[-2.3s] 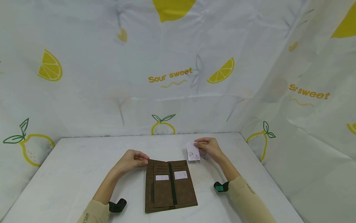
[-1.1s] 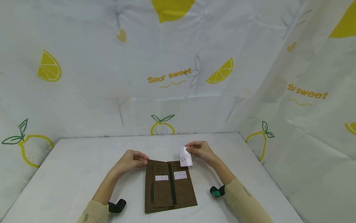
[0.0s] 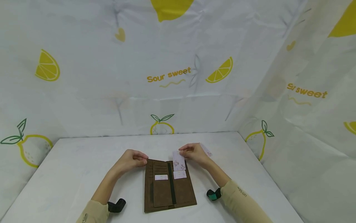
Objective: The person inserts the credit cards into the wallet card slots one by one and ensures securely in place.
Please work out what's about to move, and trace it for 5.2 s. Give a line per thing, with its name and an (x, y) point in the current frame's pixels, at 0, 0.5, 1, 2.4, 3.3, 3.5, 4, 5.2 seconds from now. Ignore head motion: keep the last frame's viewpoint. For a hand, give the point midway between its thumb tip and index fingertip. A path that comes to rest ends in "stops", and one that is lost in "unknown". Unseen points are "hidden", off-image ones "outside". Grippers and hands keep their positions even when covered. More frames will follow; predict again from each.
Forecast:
pale pink patterned card: (179, 161) (178, 161) (177, 162) (179, 165) (178, 165) (177, 165) (177, 165) (177, 168)
right hand: (184, 153) (183, 153) (182, 154) (184, 159) (182, 159) (182, 158) (182, 158) (182, 163)

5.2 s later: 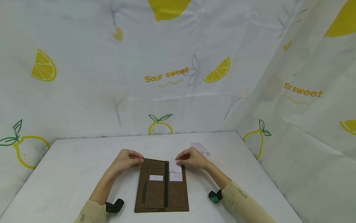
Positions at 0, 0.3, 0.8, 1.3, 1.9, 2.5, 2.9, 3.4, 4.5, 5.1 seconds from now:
right hand: (181, 163) (181, 165) (181, 168) (181, 170) (181, 168) (189, 154) (199, 147) (206, 146) (206, 148) (208, 143)

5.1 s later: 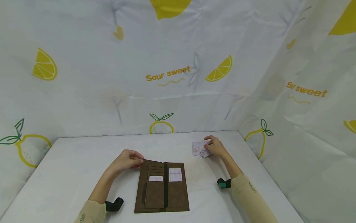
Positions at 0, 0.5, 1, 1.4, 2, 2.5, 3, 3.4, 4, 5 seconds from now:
pale pink patterned card: (202, 149) (201, 147) (194, 147) (190, 147) (185, 147) (184, 149) (183, 150) (180, 152) (172, 155) (164, 157)
right hand: (209, 143) (207, 141) (201, 140) (195, 141) (192, 142) (190, 144) (189, 144) (186, 146) (179, 149) (170, 150)

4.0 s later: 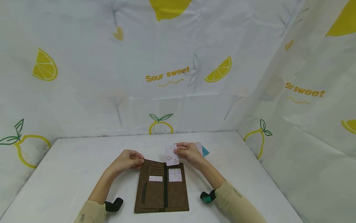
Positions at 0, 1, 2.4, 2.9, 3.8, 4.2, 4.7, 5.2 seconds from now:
pale pink patterned card: (172, 155) (164, 157) (157, 165) stops
right hand: (178, 149) (170, 150) (163, 158) (163, 159) (161, 159) (161, 159) (160, 161) (161, 162)

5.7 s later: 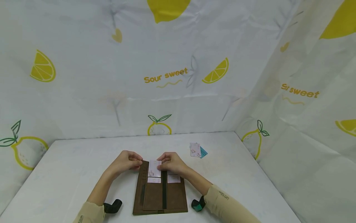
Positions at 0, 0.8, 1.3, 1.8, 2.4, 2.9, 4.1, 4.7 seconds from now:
right hand: (161, 166) (161, 170) (160, 173) (160, 175) (160, 174) (164, 165) (198, 145) (200, 146)

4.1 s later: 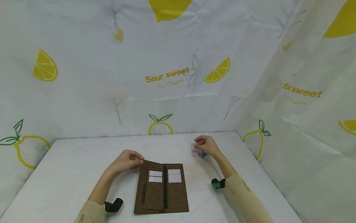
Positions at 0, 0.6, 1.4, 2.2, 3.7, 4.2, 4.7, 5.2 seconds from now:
pale pink patterned card: (196, 150) (196, 149) (196, 149) (197, 149) (181, 150) (173, 153) (166, 155) (160, 158)
right hand: (199, 144) (201, 145) (202, 146) (204, 146) (188, 144) (181, 146) (174, 148) (169, 151)

